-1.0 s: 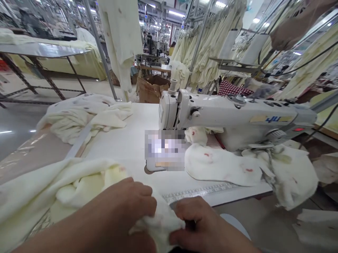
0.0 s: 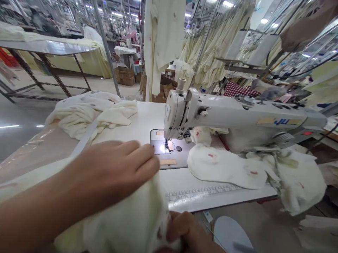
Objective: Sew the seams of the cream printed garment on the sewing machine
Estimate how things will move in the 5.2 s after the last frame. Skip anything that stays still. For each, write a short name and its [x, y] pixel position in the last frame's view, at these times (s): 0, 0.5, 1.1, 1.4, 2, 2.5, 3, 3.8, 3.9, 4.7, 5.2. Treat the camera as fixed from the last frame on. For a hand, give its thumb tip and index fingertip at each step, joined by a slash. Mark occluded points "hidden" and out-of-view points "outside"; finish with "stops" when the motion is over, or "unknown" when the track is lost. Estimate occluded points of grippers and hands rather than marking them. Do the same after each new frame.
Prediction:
cream printed garment: [106, 218] [105, 189] [103, 178] [107, 173] [114, 165] [120, 161] [128, 150] [115, 140] [115, 144] [116, 144] [118, 145]
left hand: [144, 167]/[147, 172] [156, 150]/[158, 152] [158, 187]/[166, 170] [160, 176]/[166, 163] [164, 164]/[168, 160] [163, 158]/[167, 160] [163, 145]/[159, 150] [162, 144]/[159, 142] [164, 158]/[162, 150] [164, 157]/[163, 160] [161, 163]/[166, 158]
right hand: [157, 252]/[165, 242] [171, 182]/[165, 179] [175, 177]/[169, 178] [173, 152]/[175, 153] [184, 141]/[187, 145] [172, 176]/[168, 175] [171, 161]/[168, 159] [170, 159]/[167, 159] [172, 156]/[169, 155] [175, 157]/[170, 156] [172, 158]/[171, 161]

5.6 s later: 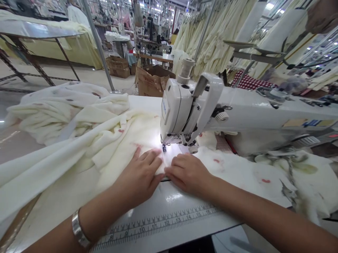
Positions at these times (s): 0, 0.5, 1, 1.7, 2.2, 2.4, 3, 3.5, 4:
cream printed garment: [95, 156] [97, 152] [96, 153] [102, 149] [104, 144] [102, 141] [98, 166] [91, 165] hidden
left hand: [159, 171]/[163, 165] [160, 164]/[162, 158] [161, 161]/[162, 153] [166, 162]/[164, 167] [166, 148]/[157, 155] [151, 158]/[143, 155] [161, 158]/[163, 159] [158, 147]/[157, 148] unknown
right hand: [168, 170]/[171, 173] [167, 165]/[169, 168] [170, 165]/[166, 166] [181, 149]/[174, 152] [173, 154]/[175, 154] [177, 153]/[178, 155] [164, 186]/[167, 183] [167, 169]/[164, 168] [169, 175]/[163, 174]

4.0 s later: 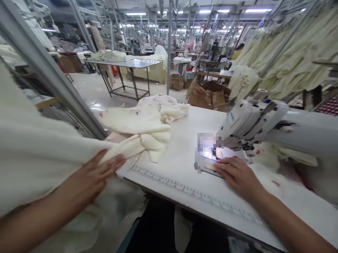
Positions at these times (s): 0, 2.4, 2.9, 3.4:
cream printed garment: hidden [214, 252] outside [189, 187]
right hand: [221, 168]/[215, 166] outside [265, 228]/[260, 229] outside

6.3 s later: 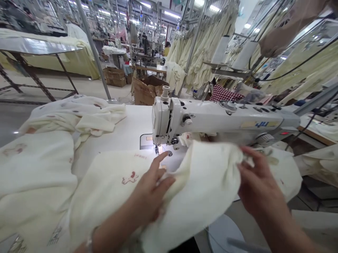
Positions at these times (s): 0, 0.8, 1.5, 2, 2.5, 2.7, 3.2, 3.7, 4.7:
cream printed garment: [114, 193] [110, 189] [110, 185] [99, 189] [103, 179] [103, 182] [101, 177] [107, 179] [122, 174]
rounded cream fabric piece: [198, 190] [180, 195] [189, 191] [152, 216] [154, 197] [154, 199] [148, 194] [155, 197] [141, 166]
left hand: [167, 177]/[164, 155] [162, 193]/[169, 177] [154, 198]/[145, 210] [152, 160]/[150, 169] [155, 154]/[154, 159] [154, 161]/[158, 163] [161, 169]/[159, 156] [160, 183]/[161, 169] [151, 158]/[153, 148]

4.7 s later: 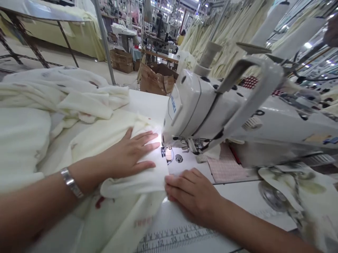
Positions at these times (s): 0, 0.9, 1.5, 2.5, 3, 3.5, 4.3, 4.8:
cream printed garment: [111, 183] [88, 230] hidden hidden hidden outside [115, 233] [117, 215]
rounded cream fabric piece: [140, 179] [135, 215] outside outside hidden hidden hidden hidden
left hand: [154, 163]/[158, 148] [150, 143]/[149, 143] unknown
right hand: [171, 193]/[165, 189] [168, 223]/[177, 228] outside outside unknown

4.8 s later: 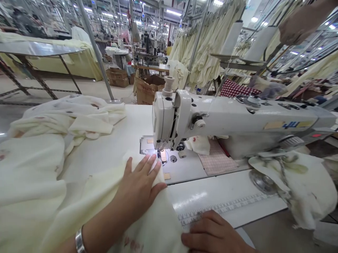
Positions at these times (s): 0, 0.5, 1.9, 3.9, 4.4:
cream printed garment: [124, 211] [127, 202] [116, 158] hidden hidden
left hand: [163, 182]/[160, 164] [163, 172]/[164, 166] [152, 173]/[155, 171] unknown

